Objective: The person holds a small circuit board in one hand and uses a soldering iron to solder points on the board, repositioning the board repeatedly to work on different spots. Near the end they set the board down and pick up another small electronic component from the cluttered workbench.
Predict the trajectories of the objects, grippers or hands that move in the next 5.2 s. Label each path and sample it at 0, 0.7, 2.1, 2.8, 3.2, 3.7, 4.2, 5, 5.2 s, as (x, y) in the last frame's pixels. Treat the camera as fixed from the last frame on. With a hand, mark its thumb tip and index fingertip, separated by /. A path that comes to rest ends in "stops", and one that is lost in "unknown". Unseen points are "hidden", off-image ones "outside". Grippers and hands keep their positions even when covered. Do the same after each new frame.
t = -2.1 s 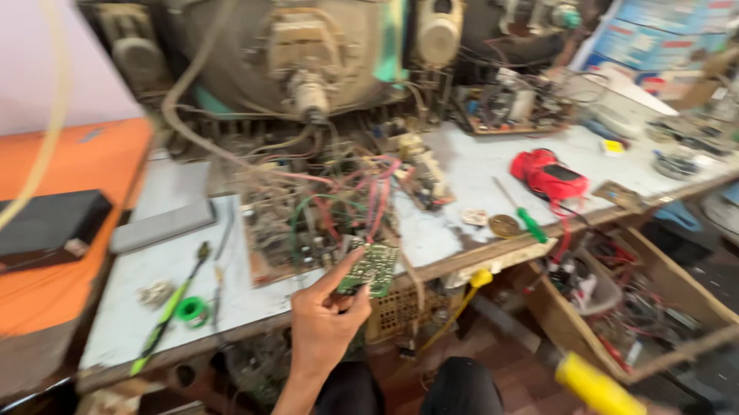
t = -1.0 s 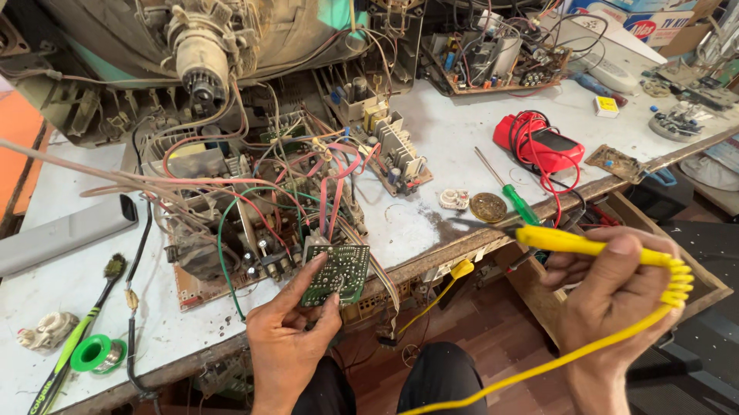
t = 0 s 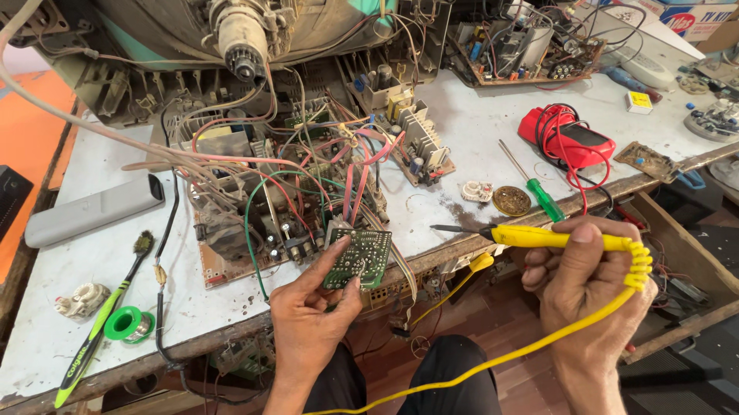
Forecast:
small green circuit board: (359, 258) (357, 259) (344, 250) (342, 248) (341, 246) (340, 245) (337, 245) stops
yellow soldering iron: (517, 235) (508, 227) (496, 307) (489, 303) (486, 309) (482, 320) (439, 362) (436, 370) (443, 371)
left hand: (355, 287)/(340, 240) (353, 286)/(339, 240) (343, 278)/(329, 229) (341, 277)/(327, 228) (341, 274)/(327, 224) (340, 272)/(325, 222) (337, 272)/(322, 221) (332, 275)/(317, 223) (331, 274)/(316, 223)
right hand: (584, 221)/(565, 232) (570, 212)/(554, 225) (593, 317)/(546, 312) (579, 312)/(541, 306) (548, 314)/(530, 319) (558, 336)/(532, 343) (479, 401)/(485, 389) outside/(465, 407) outside/(466, 410)

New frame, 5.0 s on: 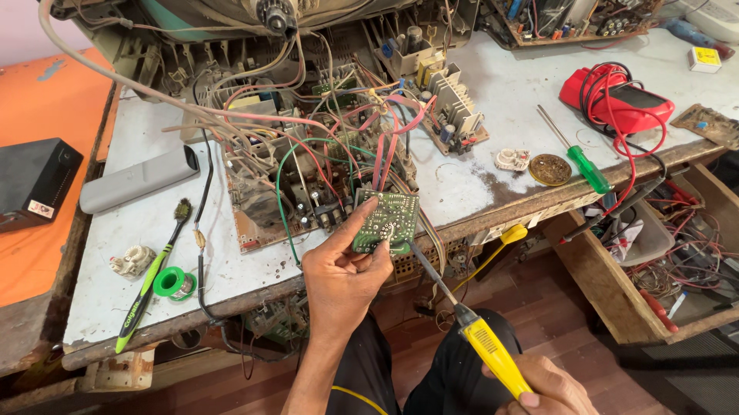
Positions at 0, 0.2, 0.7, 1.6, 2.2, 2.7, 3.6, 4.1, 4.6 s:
small green circuit board: (387, 222) (386, 222) (383, 221) (378, 224) (377, 224) stops
yellow soldering iron: (482, 338) (487, 339) (523, 294) (520, 259) (521, 256) (520, 228) (561, 295) (506, 316) (499, 314)
left hand: (387, 247)/(372, 199) (386, 247)/(371, 199) (382, 246)/(368, 199) (376, 249)/(365, 203) (375, 249)/(362, 204) stops
right hand: (505, 383)/(510, 371) (510, 387)/(510, 375) (563, 336)/(576, 330) (561, 275)/(568, 282) (562, 270)/(570, 277) (550, 242)/(561, 245) (658, 339)/(646, 333) (586, 336)/(559, 340) (577, 331)/(553, 328)

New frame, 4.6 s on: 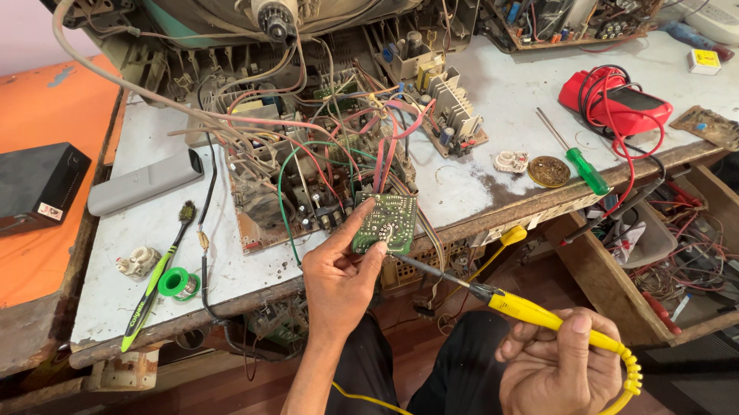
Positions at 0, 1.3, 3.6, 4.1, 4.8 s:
small green circuit board: (386, 224) (385, 223) (428, 254) (421, 253) hidden
yellow soldering iron: (512, 305) (521, 308) hidden hidden (646, 340)
green solder wire spool: (179, 284) (179, 284) (179, 284) (171, 266) (428, 221)
left hand: (384, 247)/(370, 203) (382, 245)/(369, 201) (378, 286)/(382, 244) (187, 278)/(167, 261) (407, 251)/(421, 229)
right hand: (590, 320)/(566, 318) (603, 329)/(577, 333) unknown

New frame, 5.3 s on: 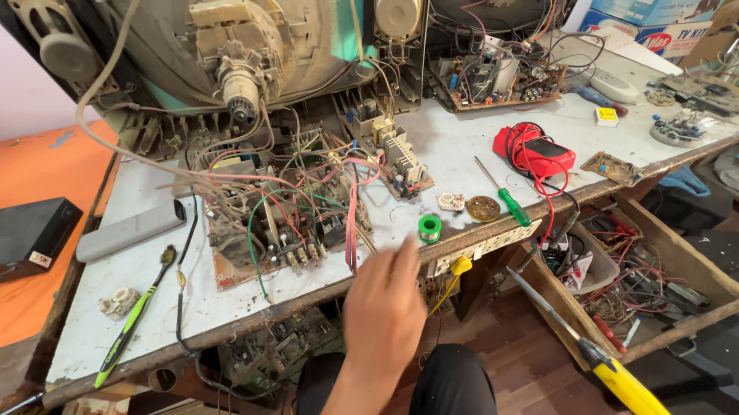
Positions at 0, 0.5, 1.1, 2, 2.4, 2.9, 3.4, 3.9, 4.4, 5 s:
small green circuit board: hidden (390, 296) (251, 272) (272, 277) (273, 277) (273, 277) (274, 277) (279, 276) (293, 272) (325, 270)
yellow soldering iron: (614, 376) (597, 380) (481, 348) (393, 302) (402, 295) (414, 301) (413, 294) (418, 294) (558, 235) (538, 220)
left hand: (415, 277)/(409, 239) (409, 324)/(381, 289) (227, 310)/(245, 270) (237, 305)/(260, 284) (238, 306)/(259, 283) (240, 305)/(262, 285) (240, 306)/(262, 286) (246, 302)/(268, 286) (264, 295)/(291, 275) (290, 283)/(317, 278)
right hand: (634, 364)/(627, 366) (620, 366)/(614, 366) (537, 358)/(531, 351) (427, 300)/(425, 299) (439, 293)/(440, 292) (451, 297)/(452, 296) (449, 290)/(450, 290) (459, 294)/(460, 295) (603, 235)/(598, 247) (572, 213)/(569, 225)

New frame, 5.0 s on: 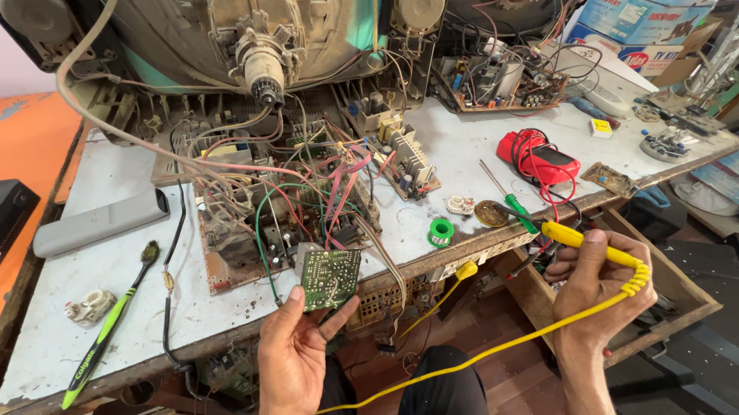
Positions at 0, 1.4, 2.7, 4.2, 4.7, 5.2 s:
yellow soldering iron: (560, 234) (452, 328) (452, 325) (541, 319) (537, 315) (536, 314)
left hand: (290, 292)/(320, 286) (287, 284)/(316, 276) (289, 280)/(316, 275) (286, 277)/(313, 269) stops
right hand: (599, 229)/(592, 241) (509, 335)/(488, 330) (509, 333)/(487, 329) (612, 351)/(595, 351) (603, 344)/(588, 345) (602, 346)/(585, 345)

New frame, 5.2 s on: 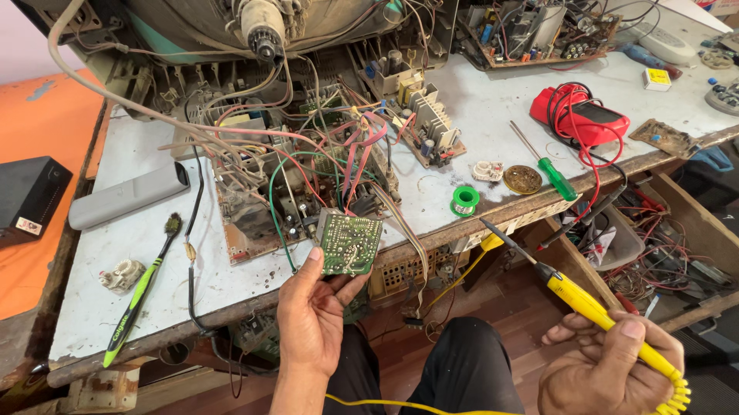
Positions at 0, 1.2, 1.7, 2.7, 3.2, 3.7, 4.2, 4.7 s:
yellow soldering iron: (568, 290) (565, 287) (505, 307) (482, 301) (493, 303) (579, 297) (571, 289) (565, 284)
right hand: (641, 325)/(621, 323) (636, 321)/(621, 316) (589, 331)/(557, 337) (556, 314)/(526, 312) (577, 321)/(546, 319) (662, 336)/(636, 332) (651, 324)/(628, 321) (642, 317)/(619, 316)

